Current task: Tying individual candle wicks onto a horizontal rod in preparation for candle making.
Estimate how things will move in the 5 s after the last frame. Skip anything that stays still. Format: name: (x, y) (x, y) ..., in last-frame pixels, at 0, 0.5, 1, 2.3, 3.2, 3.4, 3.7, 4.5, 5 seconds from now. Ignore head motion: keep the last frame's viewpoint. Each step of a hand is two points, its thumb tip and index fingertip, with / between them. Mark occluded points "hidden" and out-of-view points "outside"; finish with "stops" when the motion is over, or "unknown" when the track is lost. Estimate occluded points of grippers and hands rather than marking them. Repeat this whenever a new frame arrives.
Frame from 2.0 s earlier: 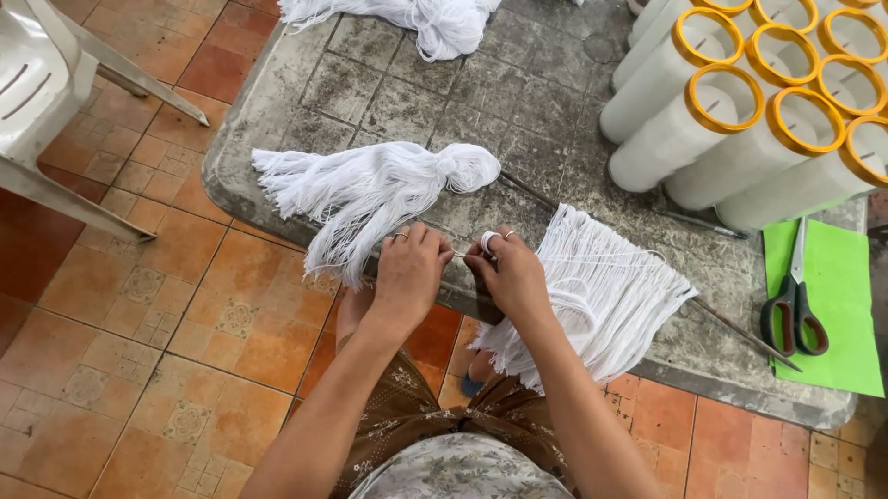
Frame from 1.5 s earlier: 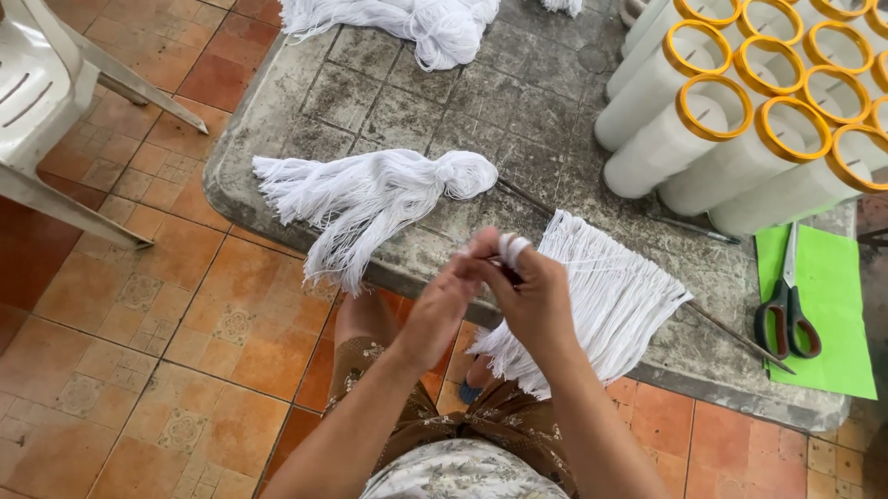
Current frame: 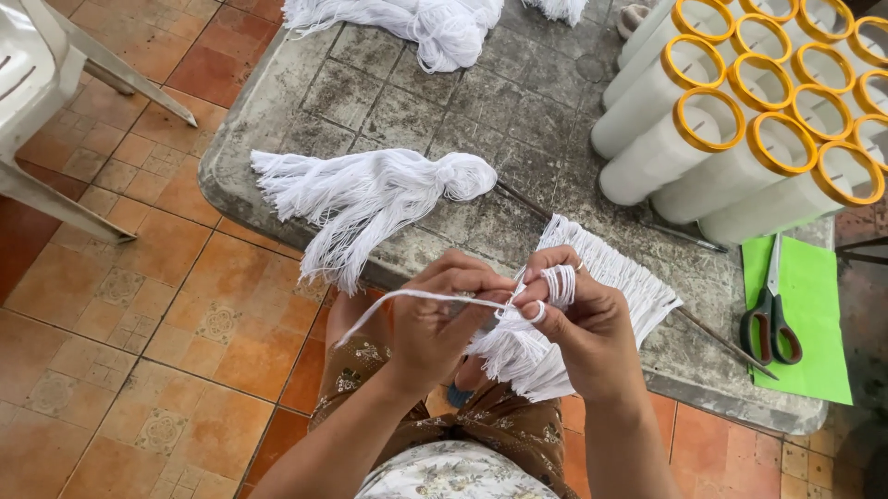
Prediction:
rod hung with white wicks: (605, 288) (605, 288) (605, 288) (605, 288) (605, 288) (605, 288) (605, 288) (628, 311) (604, 320)
small bunch of looped white wicks: (552, 287) (575, 275) (555, 281) (563, 284) (550, 288) (572, 280) (603, 299) (798, 430) (759, 374)
left hand: (505, 290)/(504, 280) (556, 375)/(544, 370) (522, 278)/(524, 281) (560, 293)/(551, 299) (546, 266)/(553, 262) (575, 302)/(561, 283) (565, 291)/(570, 308) (540, 232)/(549, 225) (451, 255)/(438, 247)
right hand: (519, 304)/(516, 301) (541, 286)/(548, 284) (528, 292)/(528, 292) (547, 309)/(542, 313) (573, 273)/(544, 269) (610, 269)/(555, 254) (636, 315)/(621, 325) (807, 420)/(794, 417) (790, 377)/(756, 356)

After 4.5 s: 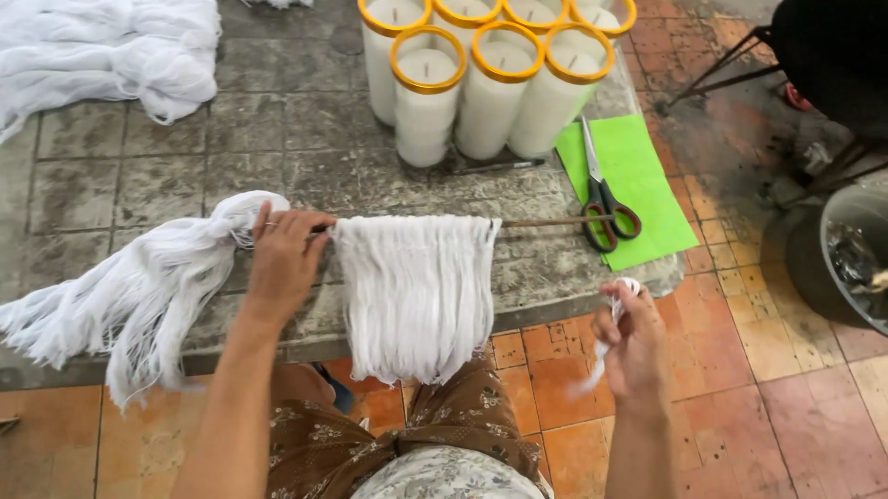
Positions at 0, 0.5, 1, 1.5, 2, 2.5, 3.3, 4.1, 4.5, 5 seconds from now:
rod hung with white wicks: (419, 277) (342, 320) (283, 354) (353, 329) (405, 303) (316, 312) stops
knotted bundle of white string: (160, 274) (160, 274) (160, 274) (160, 274) (160, 274) (160, 274) (130, 299) (132, 285) stops
small bunch of looped white wicks: (619, 302) (560, 273) (492, 291) hidden hidden hidden hidden hidden hidden hidden
white wick strand: hidden hidden hidden hidden hidden hidden hidden (265, 322) (287, 300) (224, 322)
left hand: (326, 234)/(330, 224) (206, 317)/(185, 318) (175, 365)/(154, 361) (244, 337)/(213, 327) (343, 258)/(333, 255) (222, 259)/(181, 206) (210, 290)/(193, 283) (243, 321)/(264, 297) (169, 327)/(164, 317) (197, 362)/(205, 351)
right hand: (622, 290)/(612, 292) (583, 263)/(551, 257) (523, 254)/(469, 290) (456, 282)/(455, 270) (397, 366)/(429, 336) (401, 364)/(421, 377) (216, 320)/(214, 316) (339, 262)/(328, 238) (392, 244)/(400, 208) (231, 307)/(238, 305)

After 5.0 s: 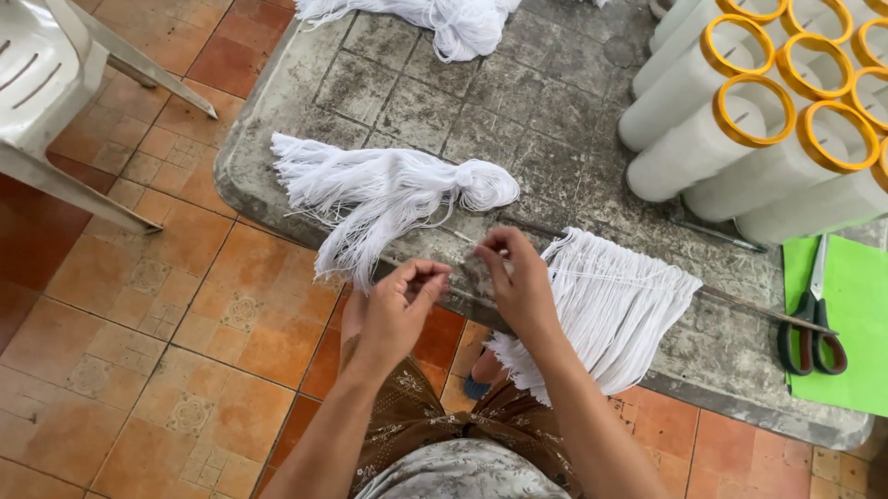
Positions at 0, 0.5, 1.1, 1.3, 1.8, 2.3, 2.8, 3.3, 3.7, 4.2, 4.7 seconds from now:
white wick strand: (469, 261) (495, 276) (527, 293) (535, 273) (520, 289) (493, 321) (529, 293) (549, 297) (542, 297) (528, 299) (519, 287)
left hand: (440, 283)/(447, 277) (491, 268)/(488, 273) (526, 312)/(541, 327) (469, 283)/(485, 293) (489, 286)/(493, 283) (512, 313)/(506, 306) (547, 356)/(545, 358) (545, 288)/(536, 291) (546, 291)/(544, 292) (517, 287)/(520, 300) (504, 273)/(505, 285)
right hand: (476, 250)/(480, 251) (493, 285)/(507, 283) (527, 273)/(540, 280) (657, 238)/(672, 248) (515, 304)/(523, 264) (497, 329)/(499, 318) (558, 286)/(560, 282) (541, 304)/(543, 306) (555, 281)/(541, 296) (543, 282)/(534, 303) (535, 299)/(529, 298)

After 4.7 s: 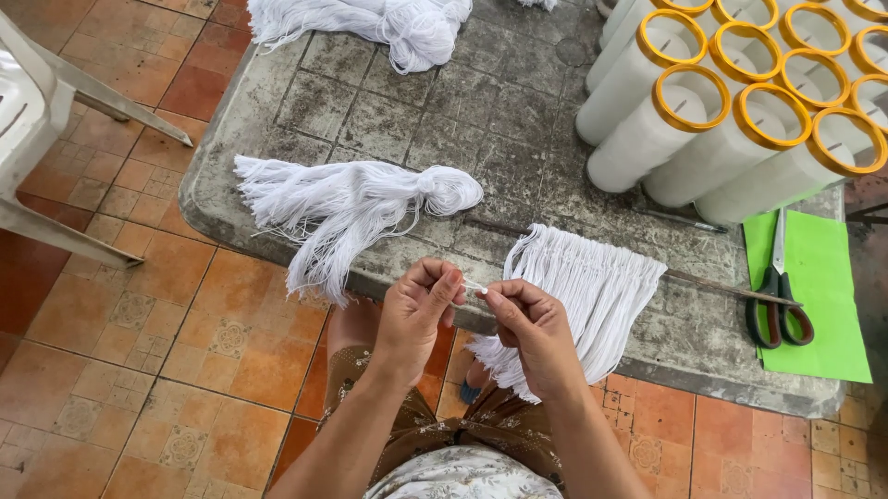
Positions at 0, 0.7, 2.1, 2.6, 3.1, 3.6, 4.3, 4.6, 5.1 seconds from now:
white wick strand: hidden hidden hidden hidden (428, 243) (502, 277) (447, 289) stops
left hand: (455, 273)/(458, 285) (460, 300)/(455, 308) (406, 210)/(412, 206) (400, 212)/(409, 204) (399, 203)/(413, 195) (486, 287)/(507, 268) (413, 291)/(414, 282) (430, 303)/(426, 298) (439, 293)/(431, 288)
right hand: (490, 296)/(486, 295) (470, 299)/(476, 303) (451, 207)/(456, 203) (440, 188)/(447, 185) (443, 301)/(439, 302) (520, 265)/(529, 257) (452, 315)/(466, 290) (440, 300)/(450, 284) (445, 297)/(450, 291)

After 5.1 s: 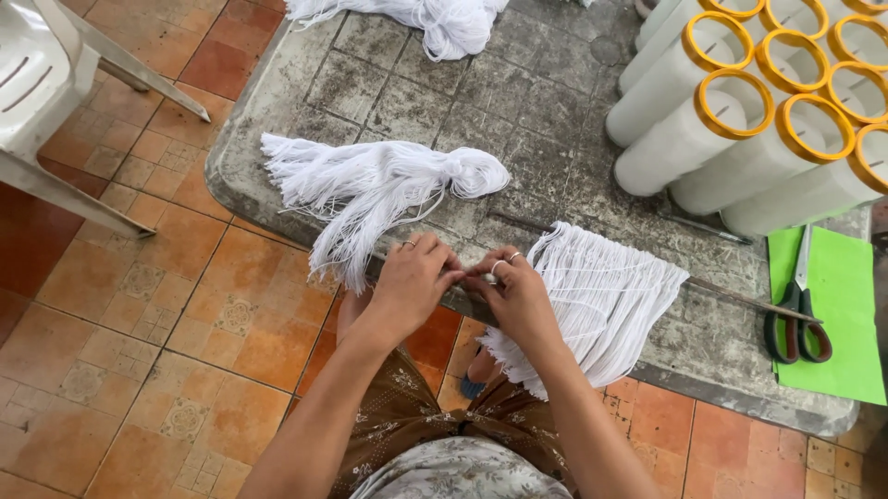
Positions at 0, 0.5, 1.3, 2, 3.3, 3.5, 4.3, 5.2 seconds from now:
white wick strand: (469, 274) (478, 272) (509, 317) (516, 268) (525, 263) (510, 289) (513, 287) (531, 277)
left hand: (462, 277)/(453, 272) (462, 278)/(463, 273) (494, 335)/(499, 337) (483, 304)/(491, 274) (482, 302)/(484, 302) (505, 300)/(521, 297) (518, 283)/(522, 274) (523, 278)/(537, 270)
right hand: (469, 282)/(473, 277) (489, 274)/(492, 276) (505, 298)/(501, 285) (515, 277)/(515, 273) (529, 271)/(528, 270) (515, 282)/(515, 277) (514, 299)/(512, 325) (530, 300)/(523, 271)

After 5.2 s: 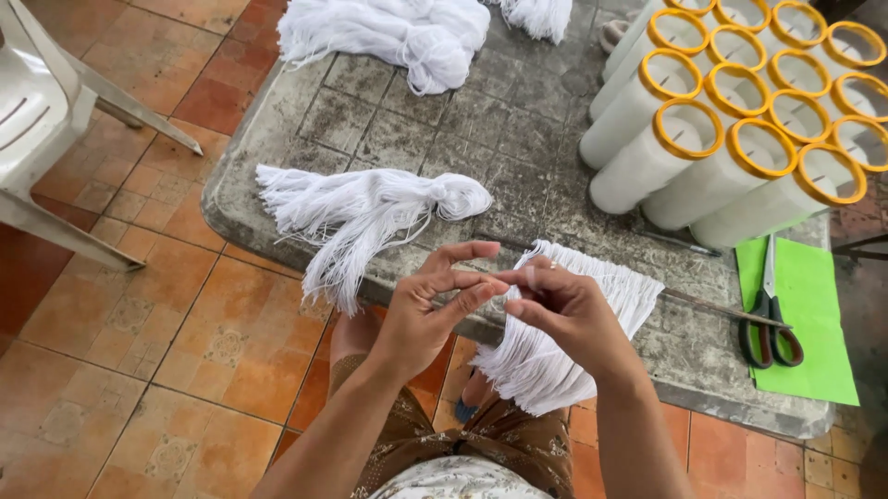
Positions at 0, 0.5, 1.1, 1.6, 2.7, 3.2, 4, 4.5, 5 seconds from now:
white wick strand: (499, 284) (497, 293) (501, 294) (542, 257) (495, 315) (495, 316) (534, 285) (517, 289) (516, 283)
left hand: (490, 283)/(504, 277) (472, 288)/(494, 265) (491, 297)/(492, 295) (453, 292)/(473, 299) (491, 339)/(501, 339) (507, 308)/(502, 281) (516, 295)/(528, 285) (502, 286)/(501, 290) (506, 292)/(504, 297)
right hand: (501, 307)/(494, 281) (481, 325)/(487, 319) (483, 321)/(487, 319) (611, 226)/(613, 248) (485, 312)/(484, 313) (527, 307)/(528, 303) (540, 293)/(540, 293) (533, 286)/(512, 295) (525, 283)/(505, 280)

